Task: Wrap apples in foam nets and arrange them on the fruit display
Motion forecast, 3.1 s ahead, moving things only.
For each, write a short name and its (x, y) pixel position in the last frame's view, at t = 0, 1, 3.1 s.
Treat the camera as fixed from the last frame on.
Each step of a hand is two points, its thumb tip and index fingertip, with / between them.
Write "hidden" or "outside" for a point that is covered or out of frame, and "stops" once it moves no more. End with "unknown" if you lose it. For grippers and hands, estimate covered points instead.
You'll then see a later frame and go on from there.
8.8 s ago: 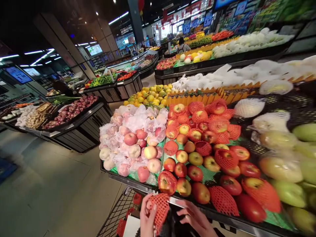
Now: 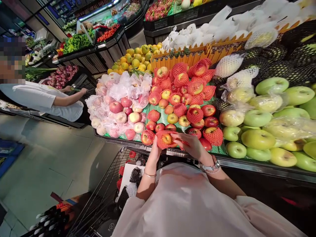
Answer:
left hand: (157, 134)/(163, 133) (175, 142)/(167, 129) (135, 154)/(134, 154)
right hand: (177, 140)/(175, 140) (164, 149)/(175, 123) (170, 161)/(165, 161)

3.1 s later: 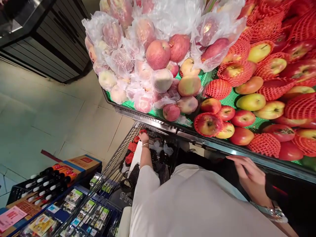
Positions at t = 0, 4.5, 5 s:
red foam net: (143, 133) hidden (263, 145)
red-yellow apple: (243, 118) (267, 140) (263, 142)
left hand: (149, 132)/(147, 131) (272, 141)/(243, 121) (267, 145)/(244, 129)

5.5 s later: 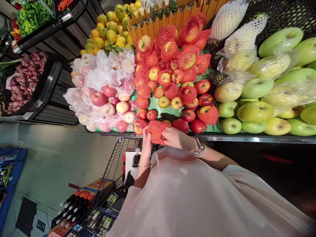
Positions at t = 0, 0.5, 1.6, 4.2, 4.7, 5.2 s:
red foam net: (157, 132) (154, 131) (169, 124) (152, 103) stops
red-yellow apple: (154, 132) (154, 129) (169, 124) (152, 103) stops
red foam net: hidden hidden hidden (141, 153) (168, 146) (169, 130)
left hand: (149, 131)/(150, 126) (142, 126)/(153, 123) (151, 130)/(151, 124) (140, 155)/(142, 151) (172, 153)/(182, 145) (168, 131)/(165, 124)
right hand: (158, 138)/(151, 135) (163, 133)/(158, 132) (163, 135)/(170, 114) (148, 153)/(149, 155) unknown

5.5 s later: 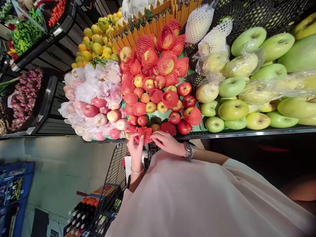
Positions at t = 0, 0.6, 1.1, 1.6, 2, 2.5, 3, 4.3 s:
red foam net: (144, 136) (149, 142) (170, 131) (171, 134) (170, 135) (167, 135) (158, 134) (150, 133)
red-yellow apple: (155, 128) (155, 128) (155, 128) (155, 128) (154, 128) (165, 132) (162, 131) (153, 130)
left hand: (142, 135)/(140, 136) (142, 144)/(143, 145) (142, 126)/(139, 119) (145, 123)/(138, 118) (150, 131)/(151, 125) (163, 132)/(166, 127) (151, 129)/(158, 126) (149, 132)/(147, 125)
right hand: (153, 140)/(149, 141) (152, 146)/(148, 146) (170, 135)/(169, 131) (174, 138)/(174, 136) (175, 138)/(176, 146) (165, 143)/(166, 142) (167, 139)/(162, 135) (149, 141)/(149, 123)

